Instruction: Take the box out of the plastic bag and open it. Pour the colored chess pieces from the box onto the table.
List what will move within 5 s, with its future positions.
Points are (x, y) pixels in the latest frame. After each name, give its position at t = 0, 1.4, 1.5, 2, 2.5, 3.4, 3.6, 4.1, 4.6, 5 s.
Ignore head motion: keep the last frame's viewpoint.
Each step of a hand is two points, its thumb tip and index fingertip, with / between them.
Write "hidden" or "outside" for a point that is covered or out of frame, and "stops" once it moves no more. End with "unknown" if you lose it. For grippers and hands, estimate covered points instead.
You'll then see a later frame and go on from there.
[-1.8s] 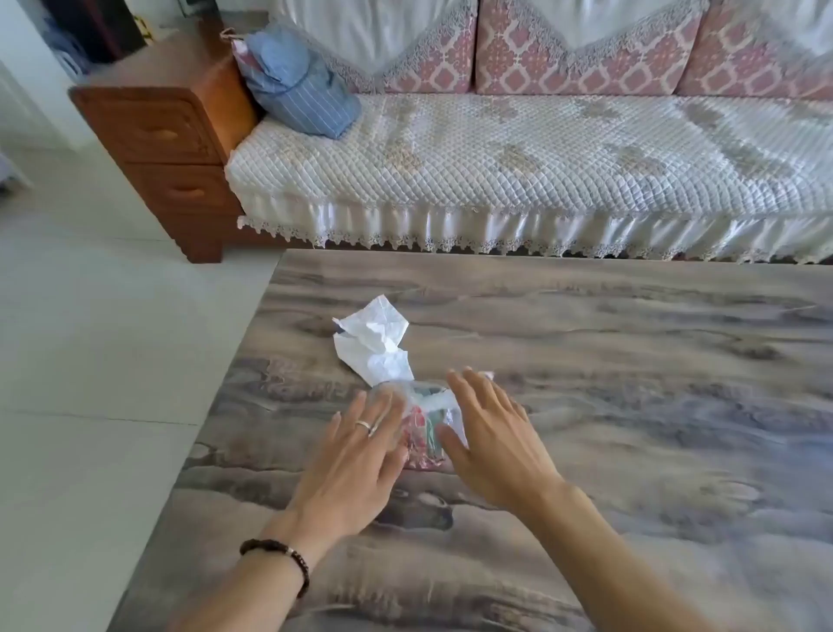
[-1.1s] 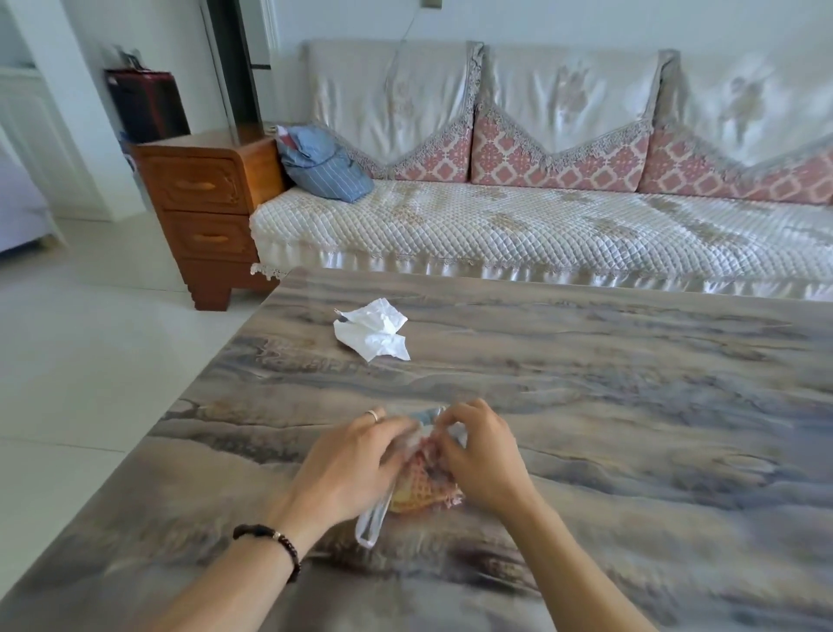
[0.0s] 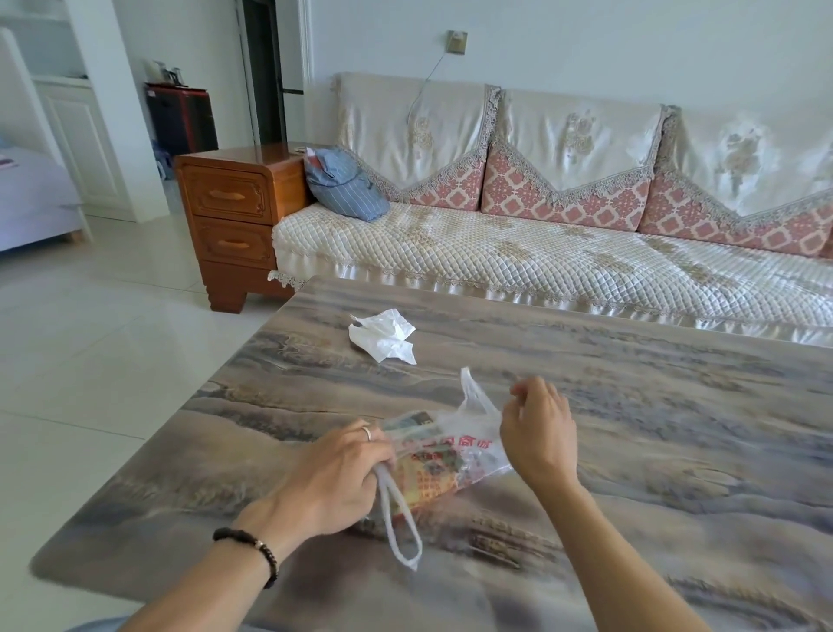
translucent plastic bag: (445, 450) (393, 408) (373, 390) (354, 346) (344, 352) stops
yellow printed box lid: (423, 463) (426, 411) (421, 393) (409, 418) (388, 464) (391, 428) (411, 401) (455, 390) (413, 375) (413, 375)
cardboard box tray: hidden (433, 435) (432, 420) (412, 443) (392, 493) (391, 477) (394, 472) (397, 468) (396, 469) (391, 476)
left hand: (374, 455)/(395, 466) (379, 457)/(361, 409) (365, 432)/(346, 396) (353, 384)/(330, 343) (400, 511)/(366, 409) (392, 499)/(364, 405) (392, 499)/(375, 410) (401, 494)/(380, 409) (402, 495)/(377, 404) (402, 496)/(369, 400)
right hand: (517, 403)/(510, 397) (444, 386)/(441, 403) (442, 382)/(438, 396) (428, 389)/(422, 414) (417, 447)/(439, 448) (400, 441)/(419, 434) (434, 386)/(446, 412) (496, 377)/(490, 397) (455, 382)/(450, 388) (376, 446)/(392, 415)

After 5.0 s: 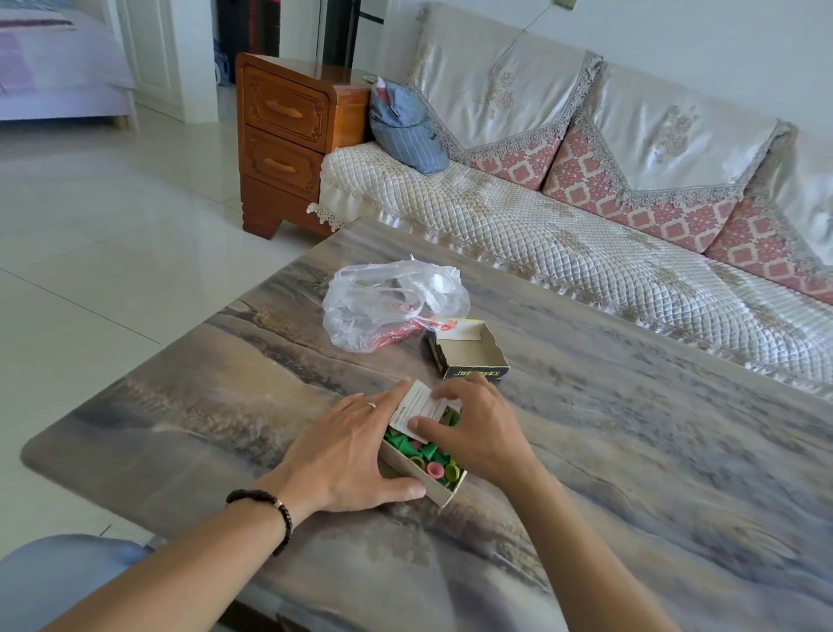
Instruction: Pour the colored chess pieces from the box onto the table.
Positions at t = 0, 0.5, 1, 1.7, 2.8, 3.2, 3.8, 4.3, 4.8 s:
cardboard box tray: (424, 453) (426, 454) (433, 446) (422, 448) (433, 446) (437, 449) (419, 454) (416, 453) (448, 453)
small white paper slip: (418, 409) (421, 410) (496, 391) (464, 389) stops
bunch of colored cone game pieces: (428, 455) (428, 455) (428, 455) (420, 437) (435, 444) (435, 444) (435, 444) (435, 444) (494, 410)
left hand: (433, 480)/(415, 364) (435, 477)/(419, 372) (436, 479)/(423, 377) (434, 481)/(422, 381) (432, 482)/(421, 383) (433, 483)/(425, 385) (431, 484)/(421, 388) (431, 485)/(425, 389) (431, 496)/(455, 388)
right hand: (411, 416)/(432, 386) (405, 424)/(429, 403) (510, 381)/(510, 387) (421, 418)/(431, 409) (524, 389)/(518, 423) (516, 402)/(522, 411) (423, 409)/(440, 431) (431, 399)/(455, 437) (515, 363)/(511, 415)

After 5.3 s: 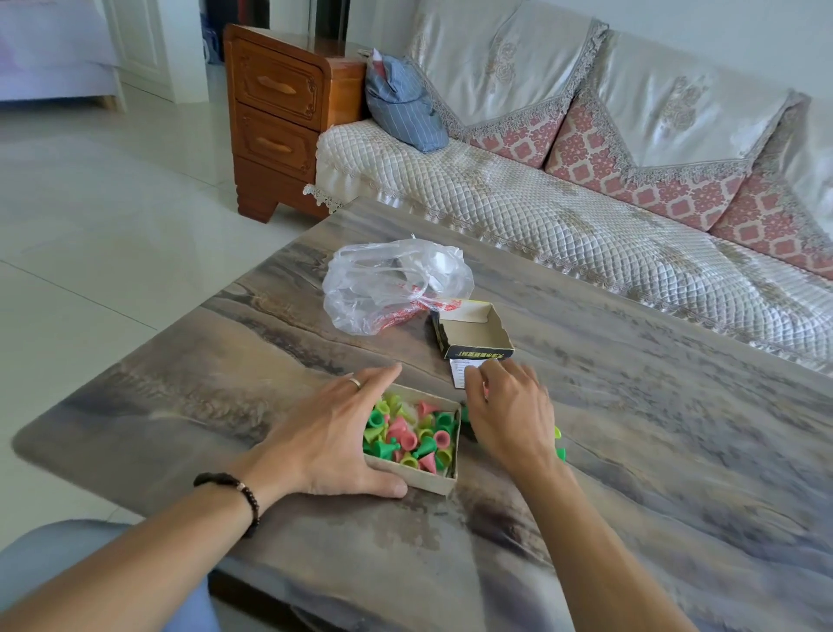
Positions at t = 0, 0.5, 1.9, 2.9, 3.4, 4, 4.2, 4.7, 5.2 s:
cardboard box tray: (411, 439) (391, 444) (396, 441) (420, 433) (406, 437) (411, 436) (421, 434) (420, 435) (406, 437)
bunch of colored cone game pieces: (557, 443) (557, 443) (557, 443) (483, 417) (525, 416) (525, 416) (478, 405) (525, 411) (525, 411)
left hand: (414, 491)/(405, 356) (414, 485)/(402, 353) (410, 475)/(397, 360) stops
right hand: (477, 366)/(483, 390) (394, 410)/(418, 430) (387, 410)/(387, 393) (494, 363)/(501, 392) (382, 430)/(381, 386) (421, 406)/(412, 403) (453, 376)/(448, 372) (422, 399)/(425, 378) (404, 412)/(388, 389)

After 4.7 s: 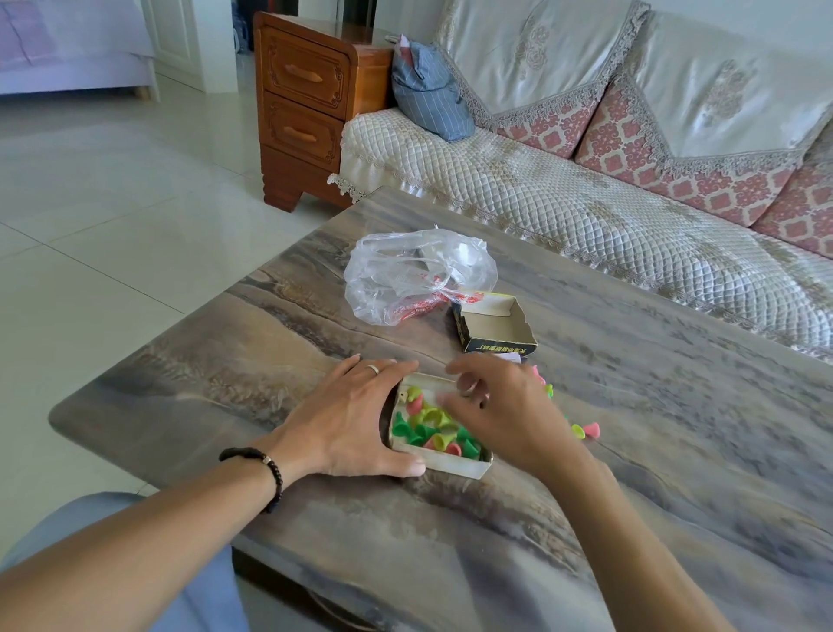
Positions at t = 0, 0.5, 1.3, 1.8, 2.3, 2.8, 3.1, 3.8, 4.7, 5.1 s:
bunch of colored cone game pieces: (553, 404) (553, 404) (508, 413) (546, 399) (546, 399) (509, 414) (545, 410) stops
right hand: (441, 392)/(444, 371) (423, 403)/(407, 380) (496, 381)/(502, 362) (421, 436)/(426, 419) (438, 422)/(428, 420) (504, 370)/(502, 360) (449, 399)/(454, 384) (426, 401)/(406, 391) (431, 429)/(430, 420) (450, 394)/(445, 401)

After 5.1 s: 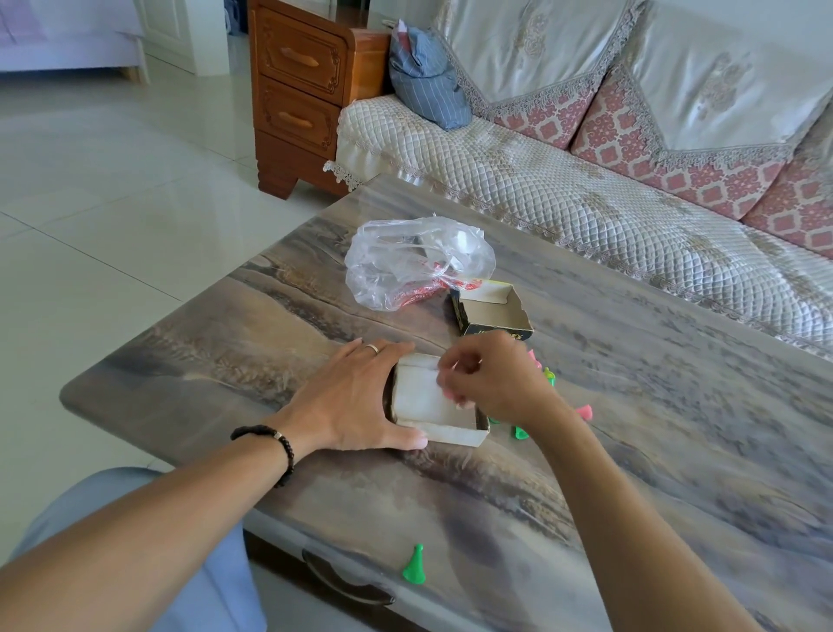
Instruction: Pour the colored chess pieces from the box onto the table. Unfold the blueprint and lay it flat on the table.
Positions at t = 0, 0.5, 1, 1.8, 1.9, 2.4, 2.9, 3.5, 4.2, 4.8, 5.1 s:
cardboard box tray: (436, 400) (431, 391) (416, 393) (391, 350) stops
Chinese checkers board sheet: (427, 394) (415, 384) (395, 381) (388, 285) (398, 279) hidden hidden hidden hidden hidden hidden
left hand: (431, 438)/(418, 336) (428, 430)/(409, 330) (425, 428)/(409, 333) (395, 324)/(361, 279) (413, 261)/(398, 306) (460, 219)/(415, 192) (659, 132)/(633, 183) outside unknown
right hand: (451, 376)/(446, 383) (433, 379)/(437, 362) (418, 371)/(418, 374) (481, 269)/(477, 280) (465, 268)/(464, 279) (656, 177)/(651, 188) outside outside unknown

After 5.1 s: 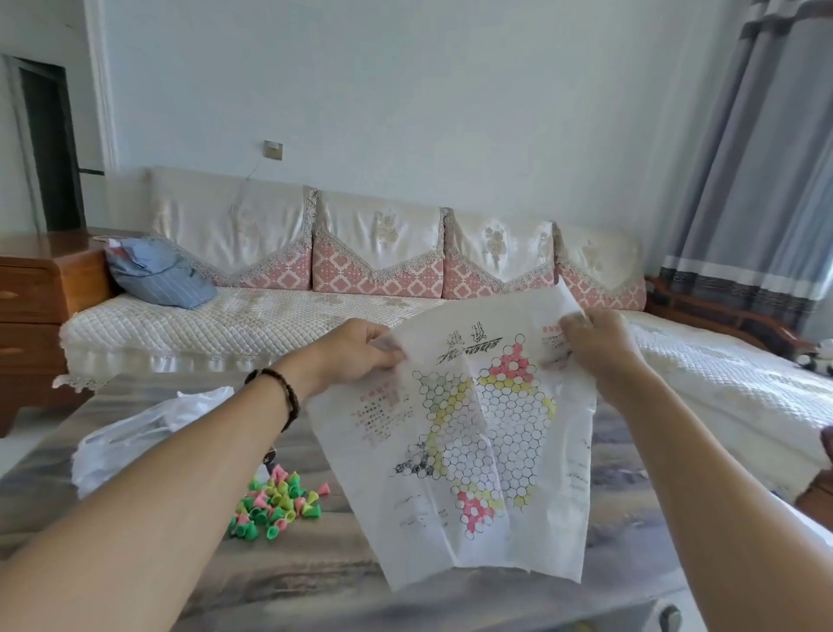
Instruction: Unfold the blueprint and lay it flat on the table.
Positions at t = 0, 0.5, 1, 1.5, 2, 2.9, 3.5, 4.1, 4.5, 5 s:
Chinese checkers board sheet: (471, 437) (454, 521) (444, 513) (443, 515) (445, 502) (435, 505) (442, 497) (440, 493) stops
left hand: (406, 355)/(408, 362) (395, 433)/(387, 438) (386, 439)/(387, 436) (417, 440)/(421, 417) (447, 469)/(422, 437) (422, 478)/(402, 444) (434, 490)/(422, 441) (454, 543)/(422, 481) (451, 552)/(421, 483) (392, 527)/(376, 486)
right hand: (567, 316)/(561, 335) (524, 438)/(523, 444) (483, 438)/(484, 444) (476, 434)/(490, 442) (434, 439)/(433, 440) (431, 443)/(430, 427) (463, 477)/(466, 454) (456, 479)/(458, 461) (494, 511)/(504, 487) (411, 500)/(421, 470)

